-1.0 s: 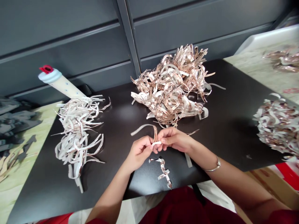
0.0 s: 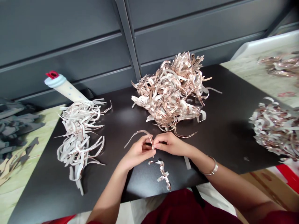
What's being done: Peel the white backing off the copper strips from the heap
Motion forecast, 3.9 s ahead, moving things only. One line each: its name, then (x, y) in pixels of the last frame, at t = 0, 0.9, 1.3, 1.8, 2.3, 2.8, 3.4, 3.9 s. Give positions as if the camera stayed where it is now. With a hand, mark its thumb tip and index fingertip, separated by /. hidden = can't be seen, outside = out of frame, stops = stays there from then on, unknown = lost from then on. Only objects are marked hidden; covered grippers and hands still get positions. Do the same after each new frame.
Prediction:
copper strip with white backing: (146, 133) (142, 139) (137, 142) (139, 141) (142, 138) (134, 136) (149, 143) (148, 142)
left hand: (156, 152)/(154, 142) (149, 158)/(148, 142) (152, 153)/(144, 143) (144, 152)/(143, 143) (149, 148)/(146, 157) (139, 145)/(133, 157) (151, 155)/(151, 151) (151, 150)/(154, 140)
right hand: (153, 146)/(155, 150) (157, 143)/(152, 140) (155, 148)/(149, 147) (160, 138)/(159, 140) (164, 139)/(167, 142) (195, 125)/(195, 129) (148, 151)/(154, 153) (150, 145)/(148, 145)

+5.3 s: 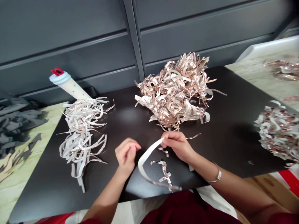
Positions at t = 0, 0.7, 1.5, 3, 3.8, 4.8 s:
copper strip with white backing: (141, 166) (141, 176) (144, 178) (149, 178) (147, 180) (146, 151)
left hand: (140, 149)/(145, 153) (153, 148)/(153, 156) (154, 149)/(155, 159) (154, 148)/(155, 157) (152, 150)/(155, 158) (154, 153)/(152, 152)
right hand: (162, 139)/(164, 146) (157, 146)/(156, 151) (157, 148)/(160, 153) (159, 147)/(160, 153) (158, 147)/(156, 151) (155, 155)/(157, 157)

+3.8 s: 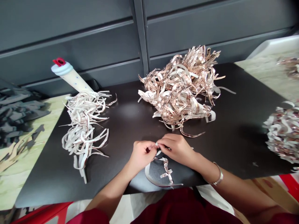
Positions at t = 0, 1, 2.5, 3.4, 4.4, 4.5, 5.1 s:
copper strip with white backing: (148, 175) (149, 147) (160, 163) (153, 159) (157, 160) stops
left hand: (154, 146)/(157, 155) (157, 149)/(154, 148) (161, 181)/(162, 190) (158, 181)/(160, 184) (162, 178)/(165, 172) (162, 178)/(164, 171) (156, 177)/(160, 167)
right hand: (161, 144)/(158, 148) (158, 151)/(160, 154) (164, 179)/(162, 184) (165, 175)/(162, 181) (165, 174)/(161, 173) (166, 173)/(161, 174) (165, 167)/(161, 171)

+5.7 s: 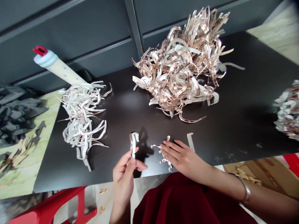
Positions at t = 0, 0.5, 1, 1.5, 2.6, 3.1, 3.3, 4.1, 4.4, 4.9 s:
copper strip with white backing: (133, 143) (142, 131) (145, 150) (143, 171) (137, 199) (136, 198) (138, 197) (139, 197) (140, 198) (140, 191)
left hand: (133, 159)/(136, 149) (148, 147)/(147, 141) (158, 157)/(158, 150) (162, 166)/(155, 168) (163, 180)/(161, 189) (163, 178)/(158, 187) (164, 177)/(159, 184) (164, 175)/(163, 183) (165, 176)/(165, 185) (164, 175)/(162, 180)
right hand: (170, 157)/(161, 152) (176, 156)/(170, 152) (164, 153)/(167, 157) (171, 155)/(167, 154) (174, 166)/(147, 157) (172, 168)/(161, 162) (169, 169)/(166, 174) (169, 168)/(168, 175) (169, 166)/(170, 176) (172, 169)/(173, 178)

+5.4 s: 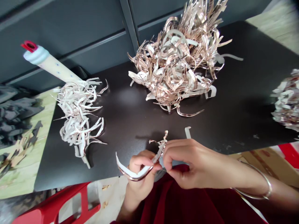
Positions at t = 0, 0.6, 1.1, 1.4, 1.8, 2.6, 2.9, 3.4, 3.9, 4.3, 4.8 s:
copper strip with white backing: (139, 175) (96, 162) (69, 153) (70, 151) (74, 150) stops
copper strip with white backing: hidden hidden hidden hidden (159, 104) (128, 110) (125, 125) (133, 140) (146, 147) (145, 145) (149, 147)
left hand: (157, 166)/(152, 166) (70, 140)/(75, 134) (89, 126)/(76, 120) (86, 123)/(76, 116) (123, 120)/(124, 112) (137, 114)/(141, 116) (149, 119)/(149, 126) (151, 121)/(153, 125) (153, 125)/(158, 130) (151, 123)/(156, 127) (154, 125)/(158, 133)
right hand: (172, 167)/(173, 175) (172, 151)/(167, 158) (175, 110)/(171, 109) (176, 101)/(173, 101) (161, 107)/(164, 111) (153, 121)/(152, 123) (156, 124)/(151, 124) (156, 120)/(149, 119) (156, 121)/(156, 128) (156, 120)/(154, 125) (159, 122)/(160, 129)

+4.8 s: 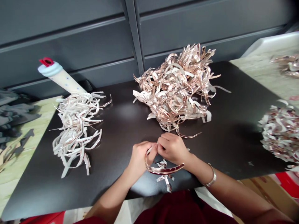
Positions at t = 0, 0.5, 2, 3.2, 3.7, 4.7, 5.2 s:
copper strip with white backing: (150, 169) (145, 171) (158, 124) (158, 126) (147, 137) stops
left hand: (157, 146)/(160, 154) (155, 145)/(157, 149) (152, 146)/(152, 151) (154, 145)/(152, 154) (160, 158)/(157, 139) (158, 157)/(152, 144) (156, 160)/(154, 143)
right hand: (161, 142)/(162, 149) (157, 140)/(158, 144) (161, 142)/(157, 144) (160, 142)/(162, 147) (155, 151)/(154, 152) (152, 150)/(154, 152) (161, 145)/(155, 145)

